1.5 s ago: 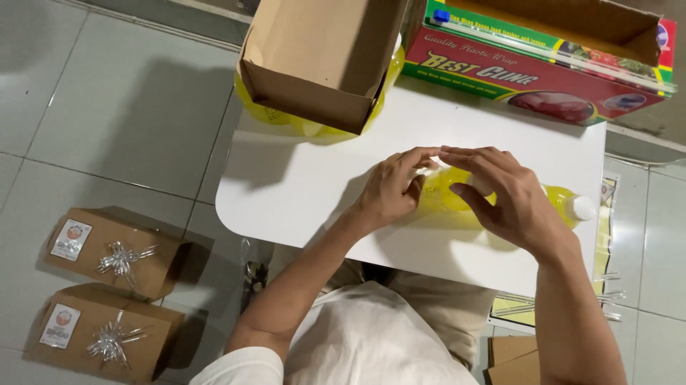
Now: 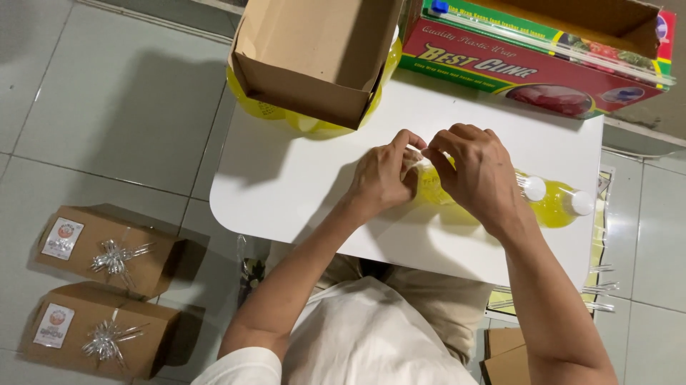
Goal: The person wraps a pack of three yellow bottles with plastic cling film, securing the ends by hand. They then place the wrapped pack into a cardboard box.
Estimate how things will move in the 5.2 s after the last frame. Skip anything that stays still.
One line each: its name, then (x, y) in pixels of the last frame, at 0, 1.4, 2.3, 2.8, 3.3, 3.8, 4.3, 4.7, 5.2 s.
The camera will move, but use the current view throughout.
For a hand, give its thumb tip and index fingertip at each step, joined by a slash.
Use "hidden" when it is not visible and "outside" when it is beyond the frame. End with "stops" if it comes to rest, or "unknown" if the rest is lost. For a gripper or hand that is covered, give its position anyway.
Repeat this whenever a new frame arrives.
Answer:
left hand: (413, 171)/(420, 148) (422, 195)/(419, 179) (430, 199)/(430, 197) (427, 197)/(429, 196) (439, 207)/(427, 192) (445, 197)/(429, 192) (436, 201)/(426, 190) (429, 195)/(424, 179) (411, 190)/(414, 185)
right hand: (436, 148)/(436, 160) (430, 165)/(434, 176) (430, 166)/(435, 180) (432, 183)/(449, 200) (443, 185)/(441, 194) (452, 182)/(413, 148) (451, 181)/(415, 153) stops

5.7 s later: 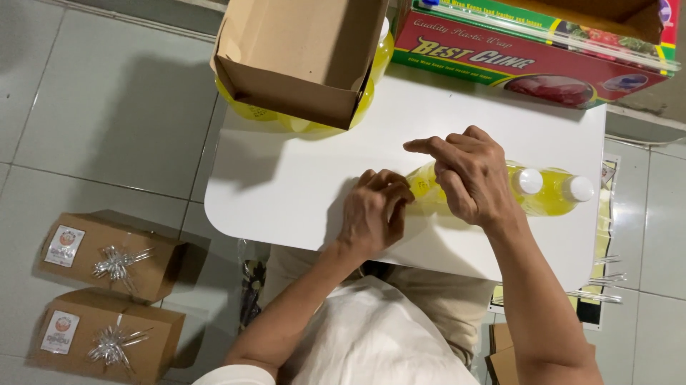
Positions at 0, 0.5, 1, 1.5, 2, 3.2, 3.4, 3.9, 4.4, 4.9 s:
left hand: (406, 194)/(411, 202) (422, 208)/(424, 201) (409, 188)/(407, 191) (415, 181)/(415, 172) (402, 172)/(397, 182) (418, 196)/(409, 194) (412, 200)/(408, 202) (404, 207)/(394, 191) (384, 196)/(380, 190) (383, 199)/(375, 199)
right hand: (442, 176)/(408, 153) (443, 176)/(409, 155) (421, 197)/(427, 193) (417, 185)/(427, 189) (416, 183)/(430, 188) (416, 185)/(425, 187) (417, 186)/(426, 188) (407, 187)/(419, 190) stops

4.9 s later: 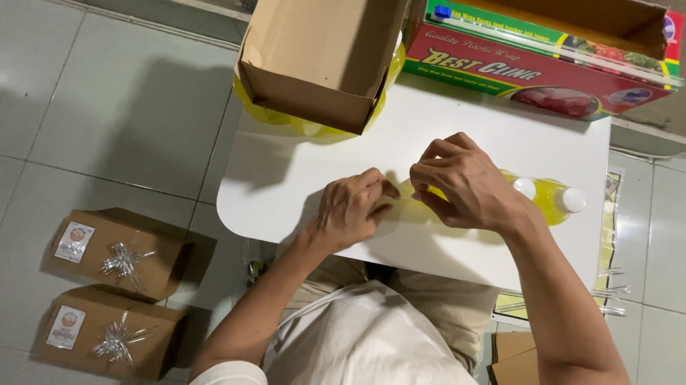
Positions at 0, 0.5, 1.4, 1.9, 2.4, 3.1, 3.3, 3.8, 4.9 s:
left hand: (391, 203)/(383, 202) (380, 183)/(377, 194) (403, 179)/(395, 182) (406, 172)/(405, 171) (394, 190)/(396, 186) (434, 188)/(410, 170) (436, 188)/(412, 161) (416, 181)/(408, 162) (410, 184)/(406, 167)
right hand: (418, 192)/(428, 196) (420, 193)/(429, 196) (417, 184)/(427, 189) (420, 176)/(433, 182) (422, 181)/(429, 186) (417, 171)/(427, 173) (418, 173)/(427, 174) (420, 174)/(424, 172) (418, 168)/(415, 167)

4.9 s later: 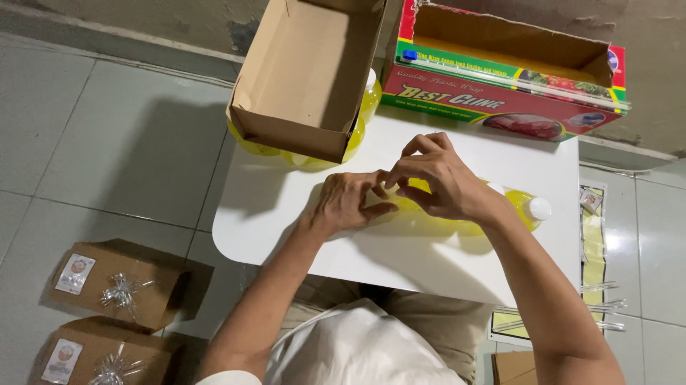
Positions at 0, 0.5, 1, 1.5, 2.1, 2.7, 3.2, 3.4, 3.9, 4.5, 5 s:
left hand: (391, 205)/(386, 190) (400, 206)/(373, 200) (400, 200)/(398, 190) (390, 187)/(385, 190) (386, 212)/(377, 208) (394, 227)/(384, 203) (380, 184)/(374, 195) (384, 210)/(378, 203) (385, 215)/(379, 218) (384, 212)/(382, 212) (384, 212)/(380, 205)
right hand: (396, 190)/(392, 190) (396, 190)/(394, 191) (402, 167)/(391, 174) (407, 177)/(409, 190) (422, 180)/(405, 190) (414, 174)/(406, 190) (413, 175)/(405, 190) (413, 174)/(405, 191) (413, 172)/(404, 188) (408, 208)/(404, 207) (401, 191)/(405, 197)

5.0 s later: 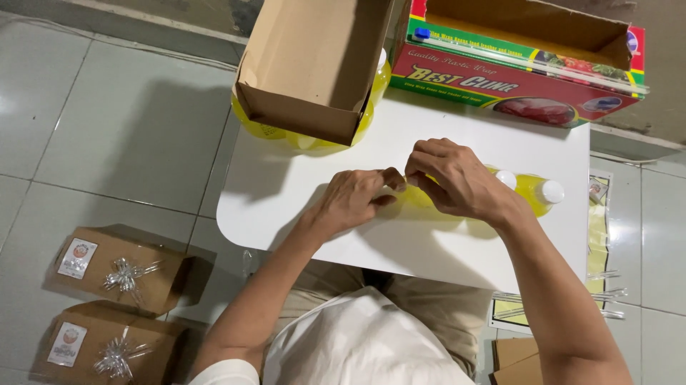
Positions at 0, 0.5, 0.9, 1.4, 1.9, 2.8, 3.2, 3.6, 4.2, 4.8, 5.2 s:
left hand: (392, 197)/(388, 190) (401, 194)/(394, 191) (397, 194)/(390, 190) (395, 187)/(391, 188) (396, 178)/(399, 180) (396, 183)/(392, 182) (397, 175)/(393, 176) (397, 178)/(394, 174) (392, 182)/(391, 178) (390, 187)/(392, 181) (402, 169)/(399, 170)
right hand: (411, 176)/(415, 181) (409, 178)/(413, 181) (410, 178)/(413, 182) (410, 179)/(415, 184) (414, 180)/(414, 184) (413, 177)/(417, 181) (416, 172)/(422, 179) (421, 171)/(415, 170) (416, 167)/(407, 169) (411, 166)/(407, 178) (406, 169)/(405, 178)

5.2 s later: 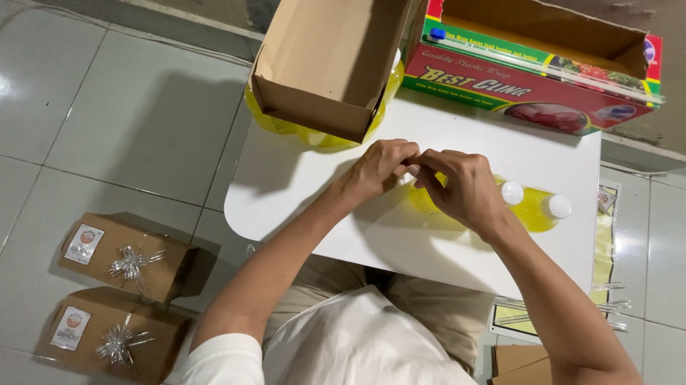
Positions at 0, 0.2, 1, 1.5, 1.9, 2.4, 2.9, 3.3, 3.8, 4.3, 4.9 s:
cling-wrapped pack of three yellow bottles: (483, 201) (483, 201) (485, 200) (485, 201) (484, 200) (485, 201) (486, 201) (486, 198) (487, 198) (502, 203) (506, 194)
left hand: (410, 169)/(408, 169) (431, 169)/(416, 171) (413, 171)/(408, 179) (422, 172)/(417, 171) (412, 166)/(427, 172) (409, 189)/(420, 171) (418, 178)/(418, 178) (419, 175)/(416, 172) (422, 170)/(419, 168) (474, 211)/(468, 159) (480, 190)/(484, 165)
right hand: (416, 168)/(415, 177) (417, 168)/(413, 173) (419, 168)/(417, 177) (419, 165)/(420, 178) (417, 162)/(419, 176) (426, 163)/(411, 155) (435, 160)/(414, 140) (453, 183)/(452, 172) (454, 187)/(449, 171) (560, 212)/(537, 181) (525, 208)/(526, 172)

